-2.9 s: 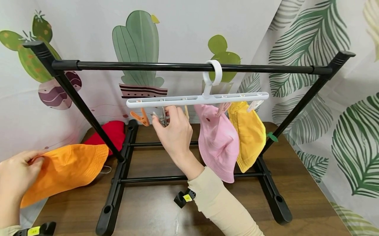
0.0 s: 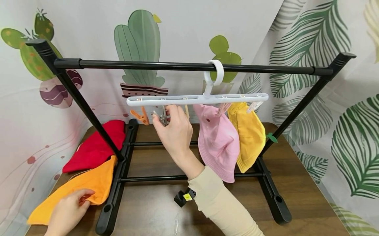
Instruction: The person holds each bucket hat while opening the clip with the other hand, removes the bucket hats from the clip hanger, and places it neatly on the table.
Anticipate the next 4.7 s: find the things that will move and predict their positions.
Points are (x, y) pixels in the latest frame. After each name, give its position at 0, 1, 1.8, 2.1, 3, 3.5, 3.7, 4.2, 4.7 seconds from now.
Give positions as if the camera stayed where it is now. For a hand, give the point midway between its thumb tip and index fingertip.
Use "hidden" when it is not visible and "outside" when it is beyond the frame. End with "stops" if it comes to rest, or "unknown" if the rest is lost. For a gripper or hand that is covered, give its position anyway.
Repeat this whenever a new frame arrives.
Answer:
white clip hanger: (202, 99) (201, 100) (200, 99) (199, 100) (196, 100) (196, 101) stops
left hand: (92, 199) (100, 207) (103, 206) (102, 205) (105, 197) (112, 188) (117, 185) (121, 182) (127, 179)
right hand: (161, 113) (159, 112) (158, 112) (158, 112) (159, 117) (159, 120) (159, 122) (160, 125) (162, 128)

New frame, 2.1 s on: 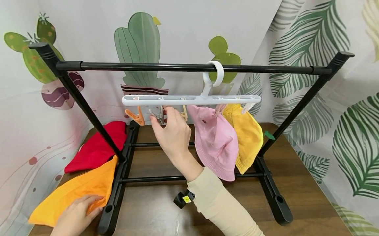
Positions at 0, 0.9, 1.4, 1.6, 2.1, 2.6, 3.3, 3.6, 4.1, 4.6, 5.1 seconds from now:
left hand: (103, 205) (106, 197) (113, 188) (118, 185) (122, 182) (128, 179) (135, 169) (142, 165) (158, 156) (169, 151) (178, 146)
right hand: (159, 113) (159, 118) (159, 121) (160, 123) (160, 125) (162, 129) (182, 138) (189, 142) (202, 144) (219, 143) (233, 140)

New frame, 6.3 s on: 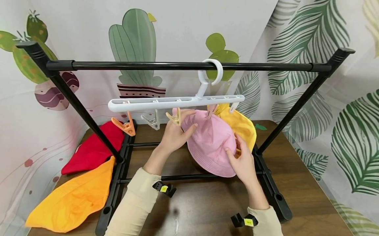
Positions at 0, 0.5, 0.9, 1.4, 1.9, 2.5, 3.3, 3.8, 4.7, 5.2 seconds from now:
pink bucket hat: (211, 143) (212, 143) (213, 146) (214, 146) (214, 145) (218, 145) (223, 145) (226, 148) (245, 149) (257, 150)
left hand: (198, 119) (208, 108) (212, 106) (214, 108) (215, 108) (216, 109) (218, 108) (217, 107) (217, 108) (218, 110)
right hand: (232, 141) (231, 147) (232, 148) (232, 149) (234, 148) (240, 147) (246, 145) (250, 147) (277, 152) (296, 156)

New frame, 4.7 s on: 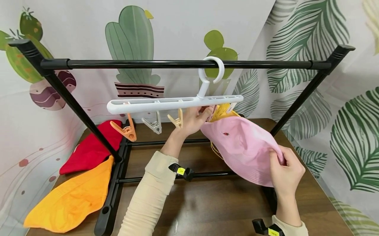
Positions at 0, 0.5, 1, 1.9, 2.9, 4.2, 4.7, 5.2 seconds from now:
pink bucket hat: (246, 149) (258, 149) (269, 154) (297, 164) (320, 167) (329, 158) (312, 148) (301, 140)
right hand: (277, 150) (296, 154) (311, 159) (344, 170) (370, 173) (374, 163) (349, 144) (333, 133)

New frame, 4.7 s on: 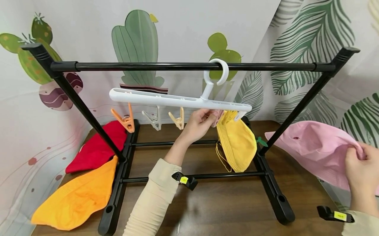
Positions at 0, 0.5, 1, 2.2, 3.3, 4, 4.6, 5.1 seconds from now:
pink bucket hat: (317, 151) (305, 143) (299, 142) (279, 144) (283, 145) stops
right hand: (355, 148) (339, 136) (327, 135) (289, 150) (280, 155) (280, 155) (281, 153) (285, 150)

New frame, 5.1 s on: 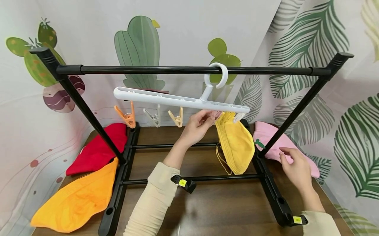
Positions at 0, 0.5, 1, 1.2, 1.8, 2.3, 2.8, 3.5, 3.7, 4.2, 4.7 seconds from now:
yellow bucket hat: (235, 142) (235, 142) (235, 142) (235, 142) (235, 142) (235, 143) (237, 143) (246, 140) (247, 144) (244, 153) (245, 158)
white clip hanger: (194, 103) (193, 103) (194, 103) (194, 103) (194, 103) (194, 103) (194, 103) (194, 103) (194, 103) (194, 103) (202, 100)
left hand: (217, 114) (213, 120) (209, 128) (210, 130) (212, 134) (217, 136) (228, 140) (242, 140) (246, 137) (254, 131) (256, 126)
right hand: (284, 152) (280, 151) (268, 154) (265, 155) (253, 153) (251, 154) (251, 156) (254, 158) (254, 159) (254, 164) (258, 169)

